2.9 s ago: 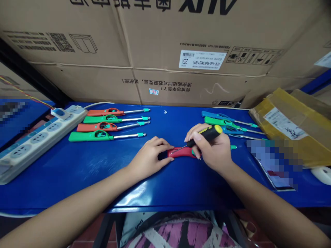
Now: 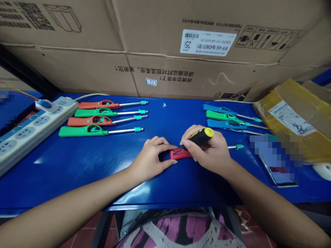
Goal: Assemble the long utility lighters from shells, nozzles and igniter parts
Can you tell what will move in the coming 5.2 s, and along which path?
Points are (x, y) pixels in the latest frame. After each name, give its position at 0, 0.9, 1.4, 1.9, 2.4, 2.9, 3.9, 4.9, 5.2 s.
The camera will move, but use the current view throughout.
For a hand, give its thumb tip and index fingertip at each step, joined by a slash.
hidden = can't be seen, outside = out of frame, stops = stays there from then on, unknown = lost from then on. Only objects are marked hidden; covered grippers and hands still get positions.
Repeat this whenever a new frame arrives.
red utility lighter: (185, 154) (188, 153) (186, 154) (177, 158) (188, 153) (182, 155) (191, 152) (183, 154) (182, 155)
black and yellow screwdriver: (198, 138) (192, 138) (181, 142) (188, 151) (185, 142) (187, 142) (186, 146) (181, 144) (182, 147)
right hand: (181, 144)/(184, 142) (181, 142)/(178, 125) (184, 146)/(168, 130) (175, 151)/(169, 139) (189, 144)/(168, 123) (182, 149)/(174, 128) (183, 150)/(170, 133) (184, 150)/(169, 132) (183, 153)/(167, 135)

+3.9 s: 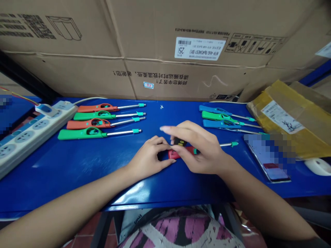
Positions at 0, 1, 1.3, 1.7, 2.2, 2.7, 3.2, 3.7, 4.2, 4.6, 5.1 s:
red utility lighter: (187, 151) (180, 154) (179, 154) (182, 153) (189, 149) (178, 158) (176, 157) (182, 155) (177, 153) (176, 150) (154, 130)
black and yellow screwdriver: (179, 143) (175, 140) (176, 143) (177, 139) (180, 147) (175, 144) (170, 146) (179, 135) (197, 117) (191, 117) (192, 120)
left hand: (174, 158)/(176, 151) (175, 159)/(175, 152) (175, 159)/(176, 151) (175, 159)/(175, 152) (174, 159)/(175, 152) (174, 160)/(176, 154) (172, 161)/(172, 152) (171, 160)/(169, 153) (170, 161)/(173, 142) (170, 155)/(172, 147) (149, 137)/(149, 126)
right hand: (177, 147)/(164, 131) (178, 147)/(164, 130) (178, 150)/(162, 133) (180, 144)/(163, 125) (171, 155)/(168, 140) (171, 151)/(165, 140) (178, 149)/(162, 141) (184, 139)/(182, 126) (196, 120)/(196, 119) (192, 121)/(190, 122) (209, 129)/(204, 125)

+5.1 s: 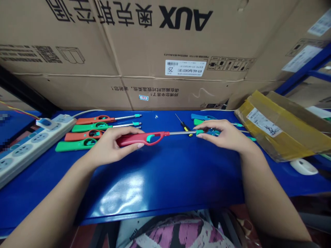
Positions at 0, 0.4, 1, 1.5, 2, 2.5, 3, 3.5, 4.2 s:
red utility lighter: (147, 138) (159, 148) (161, 149) (161, 150) (168, 121) (203, 111) stops
blue lighter body shell: (204, 118) (204, 118) (204, 118) (204, 118) (204, 118) (208, 119) (210, 119) (211, 117) (171, 147)
left hand: (143, 146)/(144, 135) (154, 155)/(157, 145) (157, 156)/(159, 147) (157, 157)/(159, 148) (164, 127)/(164, 121) (201, 114)/(200, 109) (199, 121)/(201, 118) (202, 122)/(201, 119) (157, 153)/(161, 147)
right hand: (198, 136)/(194, 132) (180, 148)/(177, 146) (179, 146)/(178, 145) (177, 147)/(178, 147) (201, 123)/(202, 115) (200, 126)/(198, 120) (210, 127)/(207, 124) (209, 123)/(211, 129) (189, 149)/(189, 152)

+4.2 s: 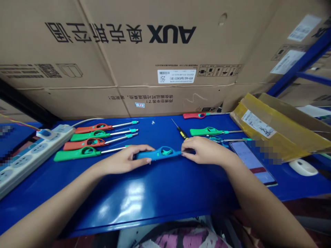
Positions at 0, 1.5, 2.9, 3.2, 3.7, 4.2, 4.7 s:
blue lighter body shell: (159, 154) (159, 159) (160, 171) (162, 171) stops
blue lighter cover shell: (159, 152) (150, 145) stops
gas tank and nozzle assembly: hidden hidden (167, 166) (168, 166) (166, 164) (164, 160) (162, 156)
small teal trigger: (165, 152) (167, 161) (170, 153) stops
left hand: (152, 159)/(157, 153) (151, 163)/(157, 155) (157, 175)/(157, 167) (160, 186)/(161, 168) (157, 177)/(166, 168) (157, 176)/(164, 169) (153, 158)/(156, 154)
right hand: (185, 154)/(185, 157) (176, 156)/(180, 158) (181, 171)/(181, 169) (190, 169)/(191, 166) (184, 163)/(189, 164) (183, 156)/(187, 157) (175, 152)/(178, 148)

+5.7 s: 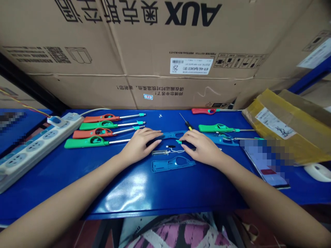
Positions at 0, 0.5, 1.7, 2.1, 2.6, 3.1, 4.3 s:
gas tank and nozzle assembly: (169, 152) (168, 152) (170, 158) (170, 165) (171, 163) (169, 162) (170, 160)
left hand: (161, 141)/(165, 135) (162, 155)/(165, 153) (167, 161)/(170, 157) (168, 170)/(171, 164) (161, 171)/(164, 157) (160, 168)/(164, 161) (163, 163)/(165, 162)
right hand: (183, 145)/(179, 142) (174, 148)/(174, 147) (184, 142)/(183, 143) (180, 149)/(181, 151) (177, 153)/(176, 149) (174, 165)/(175, 163) (176, 163)/(176, 162)

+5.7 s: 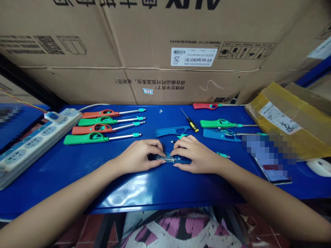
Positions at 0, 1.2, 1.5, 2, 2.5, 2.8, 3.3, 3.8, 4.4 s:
right hand: (175, 165)/(172, 158) (177, 163)/(179, 160) (178, 162)/(178, 160) (177, 163)/(176, 159) (176, 157)/(176, 158) (175, 156)/(176, 158) (176, 154)/(176, 156) (179, 157)/(178, 158) (200, 152)/(199, 152)

